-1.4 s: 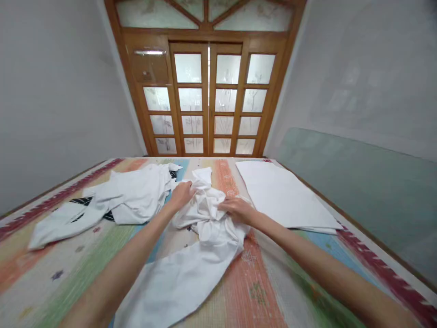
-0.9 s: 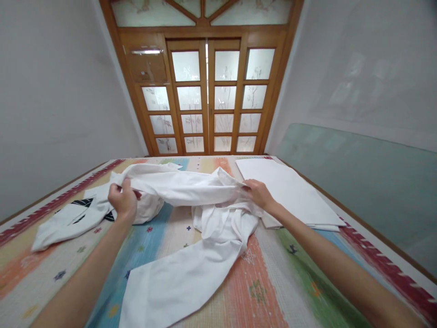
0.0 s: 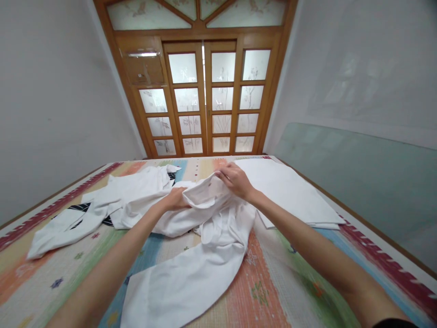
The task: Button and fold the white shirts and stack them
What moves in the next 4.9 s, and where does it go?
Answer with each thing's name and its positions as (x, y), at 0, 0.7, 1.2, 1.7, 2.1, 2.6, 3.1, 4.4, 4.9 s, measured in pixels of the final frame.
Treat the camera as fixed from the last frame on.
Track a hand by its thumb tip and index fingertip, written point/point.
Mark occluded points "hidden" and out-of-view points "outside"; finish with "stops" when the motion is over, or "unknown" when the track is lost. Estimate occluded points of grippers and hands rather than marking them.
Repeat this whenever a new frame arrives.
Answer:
white button-up shirt: (215, 216) (207, 210) (211, 191) (217, 194) (216, 199) (216, 204) (207, 229) (202, 216) (208, 221)
left hand: (193, 205)/(193, 196) (157, 172)/(153, 183) (131, 160)/(130, 162) (160, 165)/(157, 164) (186, 201)/(186, 200) (184, 227)/(189, 233) (176, 261)/(178, 257) (188, 167)/(186, 160) (189, 182)/(188, 177)
right hand: (217, 173)/(216, 177) (240, 208)/(248, 211) (268, 177)/(274, 175) (268, 164)/(266, 161) (247, 213)/(251, 206) (250, 223)/(248, 227) (260, 244)/(258, 249) (292, 195)/(285, 195) unknown

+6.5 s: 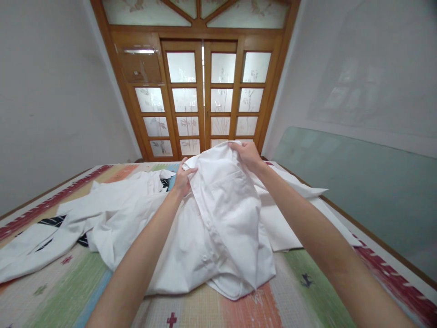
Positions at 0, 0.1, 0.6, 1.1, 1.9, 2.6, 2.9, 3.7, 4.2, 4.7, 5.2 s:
white button-up shirt: (212, 223) (213, 219) (218, 224) (218, 221) (211, 212) (207, 198) (210, 192) (217, 227) (214, 239) (219, 252) (217, 264)
left hand: (197, 169)/(189, 158) (198, 166)/(188, 155) (193, 200)/(188, 194) (191, 192)/(187, 191) (196, 237)/(190, 241) (174, 219)/(179, 202) (169, 211)/(174, 197) (166, 184)/(168, 183) (161, 244)/(159, 234) (155, 249)/(159, 247) (125, 291)/(109, 303)
right hand: (228, 143)/(231, 152) (235, 139)/(239, 148) (251, 187)/(249, 187) (250, 186)/(247, 184) (257, 254)/(246, 236) (238, 212)/(231, 207) (263, 194)/(256, 183) (297, 257)/(289, 258) (277, 317)/(274, 286) (298, 324)/(294, 323) outside

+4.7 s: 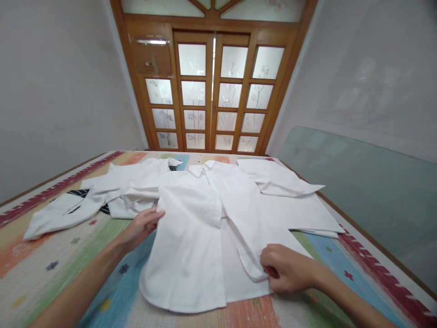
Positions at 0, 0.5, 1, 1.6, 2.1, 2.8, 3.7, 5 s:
white button-up shirt: (217, 223) (215, 234) (215, 234) (218, 235) (215, 235) (212, 231) (206, 218) (212, 217)
left hand: (166, 214)/(169, 215) (140, 246)/(129, 252) (211, 222)/(210, 206) (222, 201)/(220, 204) (205, 200)/(207, 193) (191, 185)/(190, 182) (151, 185)/(141, 186) (152, 166)/(155, 162)
right hand: (277, 282)/(274, 280) (269, 307)/(267, 303) (278, 296)/(281, 301) (289, 320)/outside (287, 244)/(292, 245) (292, 274)/(316, 283) (198, 177)/(199, 173) (210, 173)/(208, 172)

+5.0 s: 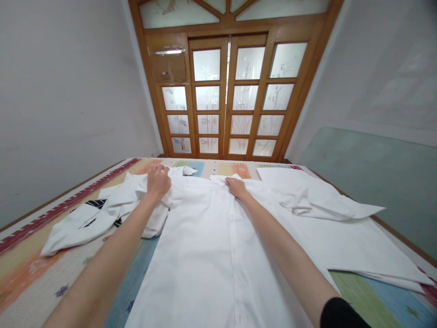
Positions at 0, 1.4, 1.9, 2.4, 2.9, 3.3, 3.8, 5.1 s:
left hand: (166, 176)/(169, 172) (229, 196)/(228, 197) (230, 196)/(231, 193) (230, 195)/(230, 194) (220, 187)/(221, 190) (217, 184)/(219, 185) (211, 178)/(211, 183) (219, 182)/(212, 178)
right hand: (227, 183)/(225, 181) (217, 176)/(217, 178) (216, 169)/(213, 166) (212, 174)/(213, 174) (216, 174)/(214, 168) (219, 196)/(225, 198) (217, 189)/(217, 191) (220, 178)/(218, 183)

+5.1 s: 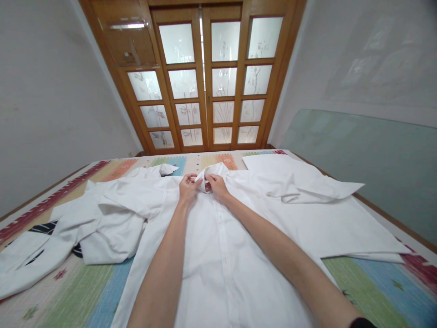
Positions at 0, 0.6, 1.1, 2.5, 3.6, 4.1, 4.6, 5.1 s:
left hand: (202, 180)/(195, 176) (196, 182)/(194, 177) (198, 180)/(199, 181) (190, 179)/(195, 177) (191, 181)/(195, 180) (195, 181)/(198, 179) (199, 180)/(200, 181) (205, 181)/(207, 182)
right hand: (204, 175)/(202, 180) (199, 181)/(200, 180) (206, 179)/(205, 178) (236, 174)/(230, 173) (237, 171)/(233, 170) (239, 174)/(241, 179) (225, 178)/(224, 175) (218, 179)/(214, 182)

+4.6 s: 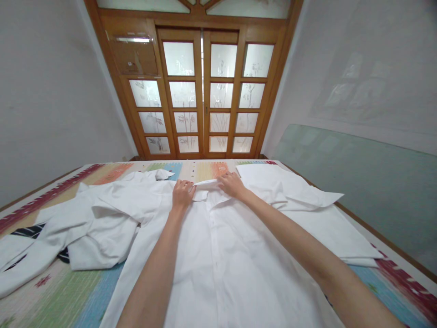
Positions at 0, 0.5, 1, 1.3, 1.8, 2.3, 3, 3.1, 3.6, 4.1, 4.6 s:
white button-up shirt: (215, 244) (214, 244) (213, 244) (213, 241) (212, 238) (212, 236) stops
left hand: (194, 186)/(195, 187) (200, 187)/(202, 189) (191, 182)/(191, 184) (189, 178)/(190, 174) (197, 185)/(200, 183) (197, 180)/(199, 179) (191, 180)/(187, 182) (192, 181)/(188, 183) (215, 177)/(214, 178) stops
right hand: (220, 185)/(218, 182) (213, 186)/(209, 188) (233, 179)/(233, 179) (227, 173)/(227, 171) (218, 180)/(214, 177) (216, 181)/(212, 181) (232, 181)/(236, 181) (233, 180)/(238, 180) (232, 180)/(232, 180) (242, 174)/(247, 180) (249, 181)/(252, 183)

